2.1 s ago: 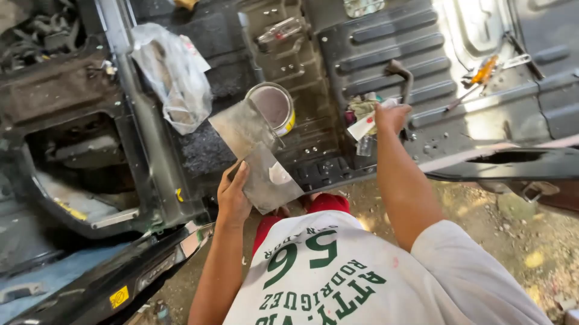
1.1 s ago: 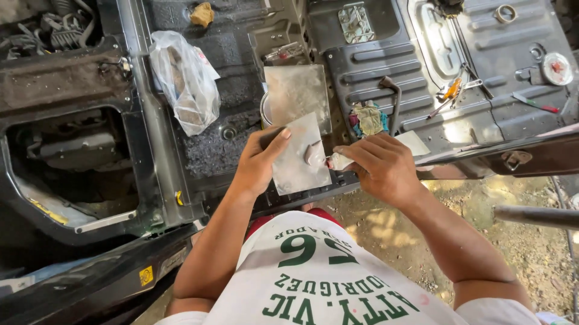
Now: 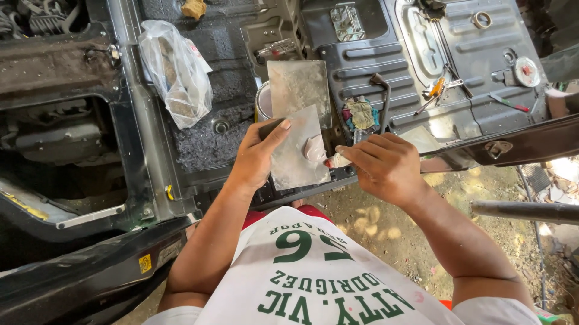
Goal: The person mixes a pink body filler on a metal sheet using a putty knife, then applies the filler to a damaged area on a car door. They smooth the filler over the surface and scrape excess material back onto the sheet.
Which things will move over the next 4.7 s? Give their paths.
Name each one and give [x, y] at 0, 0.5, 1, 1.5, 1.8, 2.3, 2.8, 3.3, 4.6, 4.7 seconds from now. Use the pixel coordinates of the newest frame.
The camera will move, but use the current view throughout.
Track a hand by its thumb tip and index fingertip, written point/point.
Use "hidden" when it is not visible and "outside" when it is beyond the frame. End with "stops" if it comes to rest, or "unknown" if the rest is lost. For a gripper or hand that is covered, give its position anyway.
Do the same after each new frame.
white hardener tube: [346, 159] [368, 146] [356, 97] [374, 97] stops
metal sheet with pink filler blob: [297, 149] [314, 142] [310, 133] [376, 113] [377, 143] [374, 212] [443, 261] [439, 283] outside outside
metal putty knife blade: [298, 86] [313, 73] [292, 82] [427, 96] [406, 166] [432, 259] [473, 303] outside outside outside
left hand: [286, 122]/[278, 152] [303, 115]/[299, 122] [294, 117]/[292, 141] [362, 101]/[377, 92] [366, 158]/[366, 119] [368, 200]/[387, 192] [428, 287]/[425, 245] [435, 286]/[438, 260] outside outside/[531, 316]
right hand: [356, 151]/[344, 154] [331, 146]/[331, 141] [364, 86]/[366, 77] [444, 101]/[436, 103] [422, 168]/[420, 165] [427, 288]/[421, 265] [472, 316]/[472, 294] outside outside outside

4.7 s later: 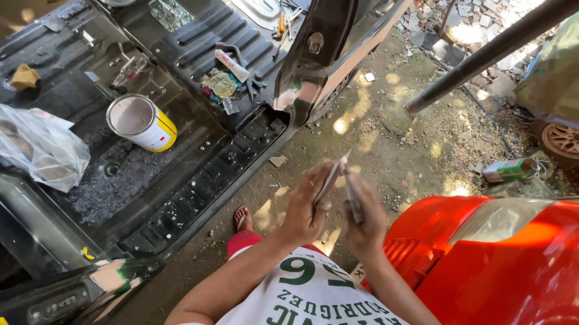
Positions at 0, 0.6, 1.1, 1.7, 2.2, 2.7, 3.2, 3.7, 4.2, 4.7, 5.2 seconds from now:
metal sheet with pink filler blob: [329, 182] [321, 176] [325, 180] [325, 189] [333, 164] [328, 190] [349, 197] [332, 188] [323, 169] [329, 190] [346, 207]
metal putty knife blade: [352, 194] [362, 183] [364, 180] [359, 193] [339, 187] [365, 199] [372, 180] [360, 188] [341, 193] [363, 198] [373, 185]
left hand: [326, 201]/[328, 165] [309, 180]/[327, 163] [310, 204]/[324, 170] [323, 190]/[347, 165] [314, 187]/[318, 149] [310, 176]/[330, 160] [360, 222]/[356, 169] [319, 191]/[334, 169] [312, 190]/[316, 154] [303, 184]/[320, 166] [361, 221]/[364, 181]
right hand: [348, 199]/[350, 178] [361, 199]/[352, 190] [377, 178]/[376, 167] [354, 197]/[345, 183] [342, 198]/[335, 178] [364, 210]/[358, 195] [381, 177]/[385, 165] [355, 191]/[341, 176] [342, 202]/[337, 186] [358, 206]/[355, 190] [382, 181]/[385, 172]

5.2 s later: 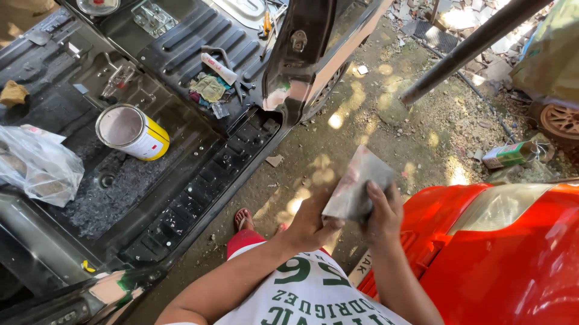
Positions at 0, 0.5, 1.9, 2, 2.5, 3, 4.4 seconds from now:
metal sheet with pink filler blob: [331, 209] [326, 187] [325, 213] [330, 202] [310, 180] [314, 166] [285, 149]
metal putty knife blade: [360, 184] [367, 181] [355, 182] [366, 198] [347, 186] [327, 187] [325, 148]
left hand: [346, 223]/[349, 181] [320, 202]/[333, 174] [339, 220]/[338, 165] [320, 208]/[337, 183] [306, 200]/[310, 167] [309, 193]/[310, 157] [280, 170]/[278, 133]
right hand: [369, 180]/[372, 170] [369, 188]/[363, 172] [364, 180]/[367, 167] [368, 205]/[365, 200] [339, 187]/[336, 168] [333, 215]/[320, 190] [323, 161]/[318, 134]

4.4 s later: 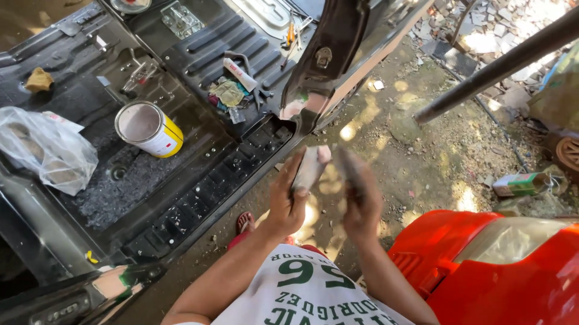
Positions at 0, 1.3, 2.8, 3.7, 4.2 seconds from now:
metal sheet with pink filler blob: [309, 169] [349, 222] [301, 179] [315, 169] [318, 182]
metal putty knife blade: [349, 172] [383, 179] [368, 230] [336, 186] [357, 179]
left hand: [303, 189]/[303, 152] [350, 193]/[355, 201] [285, 169]/[293, 161] [302, 185]/[307, 146] [301, 195]/[315, 162]
right hand: [347, 184]/[343, 156] [381, 159]/[379, 147] [372, 255]/[367, 244] [342, 198]/[330, 182] [371, 185]/[363, 181]

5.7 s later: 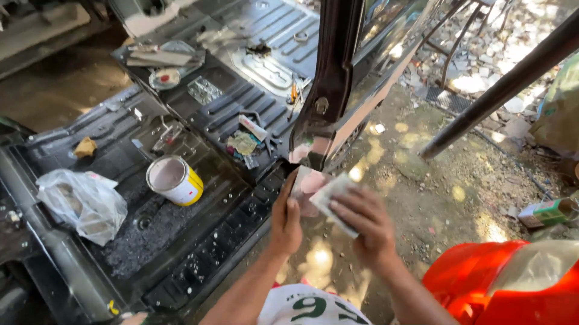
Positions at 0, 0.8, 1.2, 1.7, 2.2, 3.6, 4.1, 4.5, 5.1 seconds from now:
metal sheet with pink filler blob: [307, 190] [306, 202] [239, 183] [234, 185] [217, 195] [297, 184] [298, 187] [267, 171] [264, 172]
metal putty knife blade: [337, 202] [312, 174] [258, 151] [225, 168] [217, 182] [281, 178] [284, 181] [247, 173] [246, 173]
small dark spreader: [251, 162] [251, 162] [251, 162] [251, 162] hidden [322, 204] [304, 195] [317, 150] [313, 149]
left hand: [292, 203]/[298, 172] [301, 206]/[308, 219] [225, 170]/[232, 171] [226, 179]/[236, 183] [209, 191]/[220, 194] [292, 189]/[292, 184] [292, 188]/[293, 183] [267, 180]/[263, 182] [264, 180]/[259, 178]
right hand: [335, 216]/[336, 206] [320, 177]/[321, 176] [262, 147]/[259, 144] [234, 156]/[231, 157] [251, 168]/[245, 153] [322, 207]/[320, 204] [308, 194]/[302, 193] [319, 154]/[315, 153] [317, 151]/[311, 147]

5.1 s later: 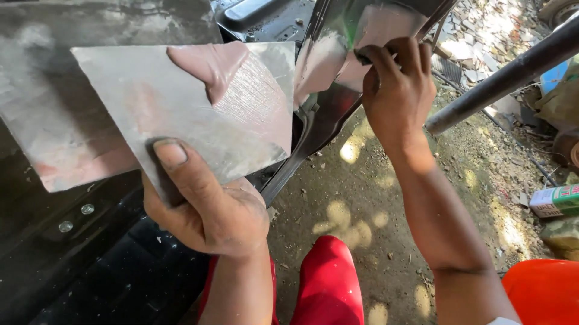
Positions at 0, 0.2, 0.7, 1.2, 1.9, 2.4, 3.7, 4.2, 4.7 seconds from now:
metal sheet with pink filler blob: [194, 108] [187, 111] [196, 114] [184, 112] [181, 116] [186, 109] [192, 110] [194, 108] [197, 108]
metal putty knife blade: [59, 104] [61, 112] [71, 99] [80, 115] [75, 131] [91, 128] [106, 129] stops
small dark spreader: [365, 56] [367, 20] [349, 83] [390, 24] [344, 99] [377, 64] [398, 66] [368, 92] [407, 58]
left hand: [193, 151]/[166, 142] [189, 162]/[165, 152] [193, 150]/[173, 150] [178, 158]/[156, 153] [180, 161]/[160, 154] [184, 161]/[164, 149] [178, 157]/[160, 147] [184, 156]/[168, 142] [183, 155]/[169, 144]
right hand: [382, 62]/[366, 47] [395, 28]/[369, 2] [355, 84]/[352, 69] [405, 29]/[389, 11] [352, 98]/[347, 88] [387, 66]/[374, 54] [403, 66]/[399, 56] [373, 95]/[366, 83] [408, 70]/[420, 47]

